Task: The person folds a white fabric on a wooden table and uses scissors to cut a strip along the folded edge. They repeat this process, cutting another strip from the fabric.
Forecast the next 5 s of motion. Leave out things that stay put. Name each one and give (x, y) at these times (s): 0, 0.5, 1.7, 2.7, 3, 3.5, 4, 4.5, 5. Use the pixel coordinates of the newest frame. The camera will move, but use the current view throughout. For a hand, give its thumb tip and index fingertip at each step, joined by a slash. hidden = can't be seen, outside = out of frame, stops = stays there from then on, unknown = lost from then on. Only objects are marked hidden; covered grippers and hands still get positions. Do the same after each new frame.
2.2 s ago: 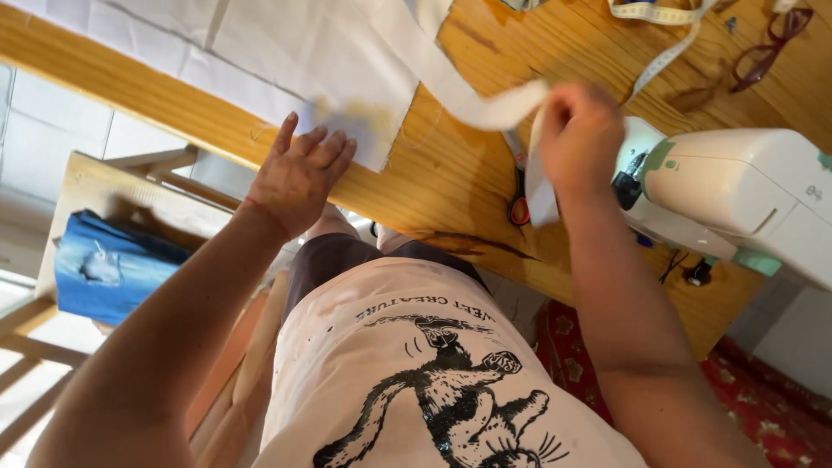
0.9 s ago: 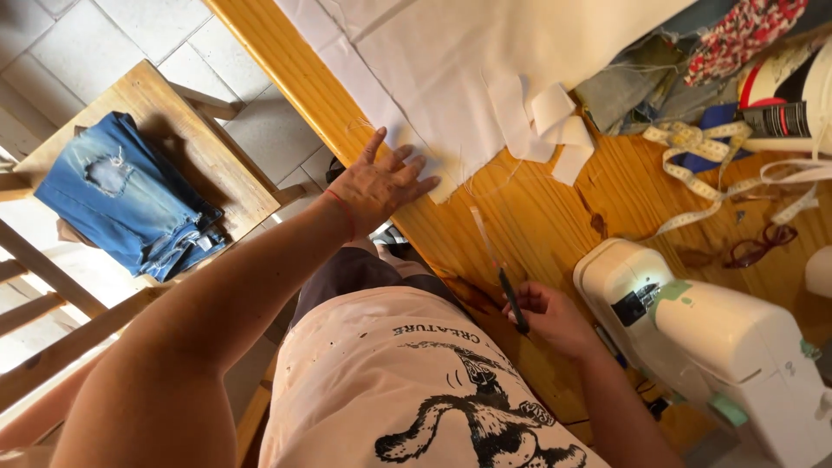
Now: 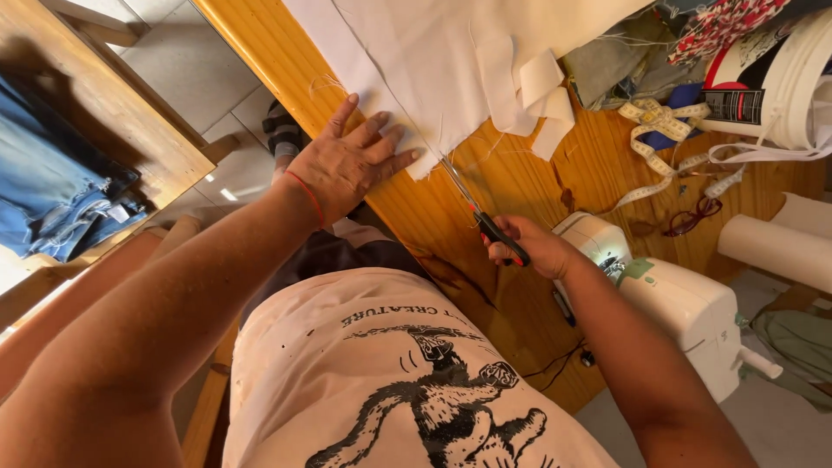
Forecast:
black and red scissors: (474, 209) (466, 196) (462, 190) (451, 175) (451, 173) (448, 170) (447, 169) (442, 164) (435, 155)
left hand: (367, 170)/(412, 157) (357, 177)/(416, 161) (359, 186)/(415, 160) (352, 175)/(414, 159) (351, 176)/(414, 158) (354, 173)/(416, 157) stops
right hand: (485, 254)/(492, 241) (475, 238)/(486, 225) (465, 231)/(483, 223) (450, 215)/(470, 213) (450, 212)/(471, 210) (448, 213)/(468, 208) (446, 212)/(466, 209) (437, 206)/(460, 205) (432, 200)/(455, 197)

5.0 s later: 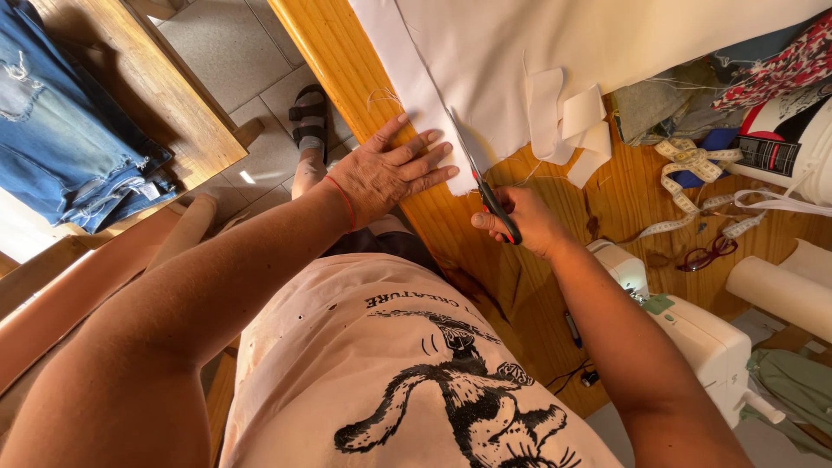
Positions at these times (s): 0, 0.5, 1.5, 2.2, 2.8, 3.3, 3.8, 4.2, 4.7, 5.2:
black and red scissors: (477, 175) (477, 169) (474, 162) (469, 154) (467, 150) (463, 142) (461, 131) (458, 125) (454, 122) (455, 120)
right hand: (469, 218)/(490, 217) (467, 212)/(490, 210) (464, 204)/(485, 206) (457, 195)/(480, 197) (456, 193)/(480, 196) (450, 180)/(473, 188) (446, 175)/(470, 180) (447, 168)/(470, 174) (443, 166)/(467, 173) (442, 161)/(465, 170)

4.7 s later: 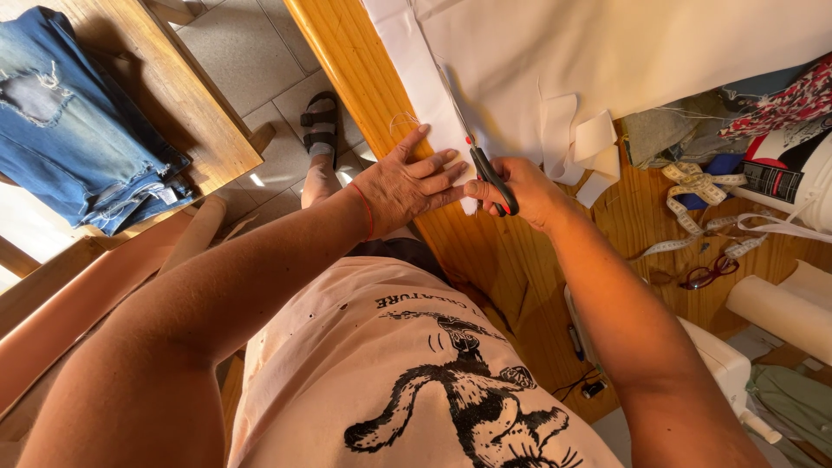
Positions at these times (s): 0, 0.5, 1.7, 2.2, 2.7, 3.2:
black and red scissors: (471, 143) (471, 140) (528, 222) (462, 232) (452, 232) (455, 228)
left hand: (423, 194)/(468, 190) (423, 194)/(468, 190) (415, 195)/(470, 190) (418, 194)/(467, 181) (369, 199)/(444, 139) (343, 115)/(406, 15)
right hand: (459, 185)/(481, 191) (457, 180)/(479, 188) (470, 232)/(502, 189) (438, 238)/(471, 196) (461, 224)/(467, 189) (441, 245)/(474, 198)

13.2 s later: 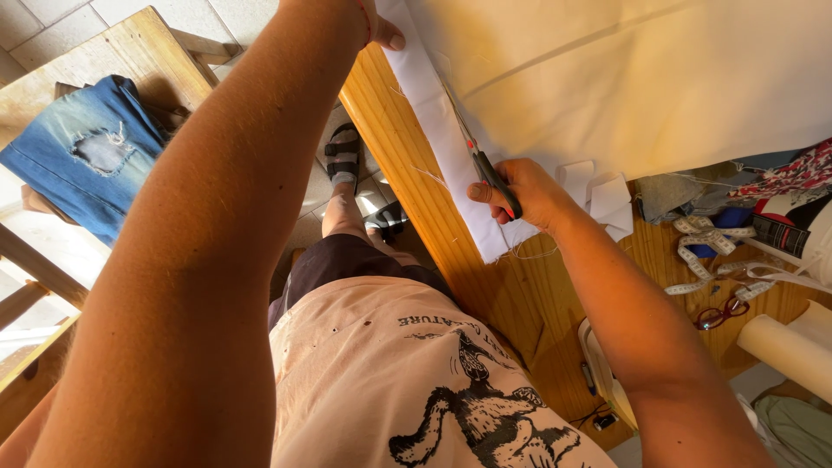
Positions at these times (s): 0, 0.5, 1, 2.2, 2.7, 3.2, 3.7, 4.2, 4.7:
black and red scissors: (473, 147) (468, 137) (463, 127) (457, 116) (450, 106) (445, 96) (438, 85) (437, 72) (435, 64)
right hand: (463, 189)/(486, 199) (458, 181)/(484, 190) (458, 170)/(476, 177) (442, 159)/(469, 170) (434, 149)/(463, 163) (436, 143)/(459, 155) (430, 134)/(450, 147) (427, 121)/(444, 132) (427, 115)/(450, 128)

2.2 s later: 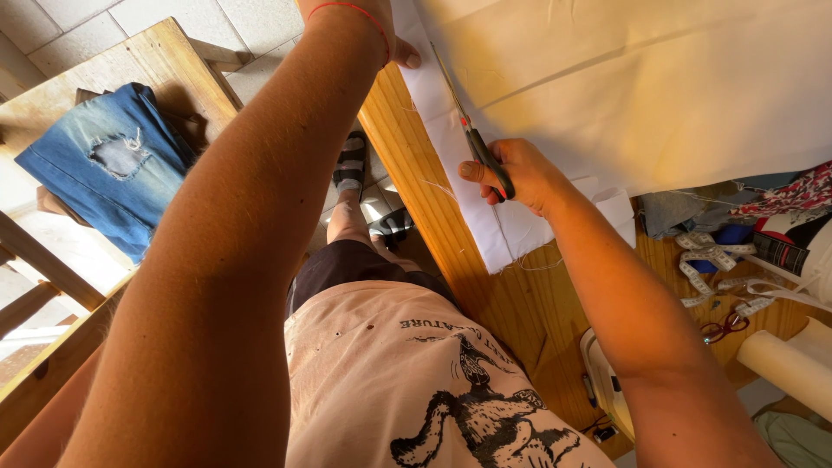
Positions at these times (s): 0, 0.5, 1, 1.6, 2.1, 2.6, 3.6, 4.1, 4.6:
black and red scissors: (467, 124) (460, 114) (456, 104) (450, 94) (450, 81) (448, 74) (434, 44) (425, 25) (417, 11)
right hand: (452, 166)/(478, 177) (445, 156)/(472, 170) (447, 149)/(468, 162) (441, 140)/(460, 154) (438, 128)/(454, 139) (438, 122)/(460, 136) (424, 96)/(449, 112) (411, 77)/(442, 96) (402, 59)/(432, 84)

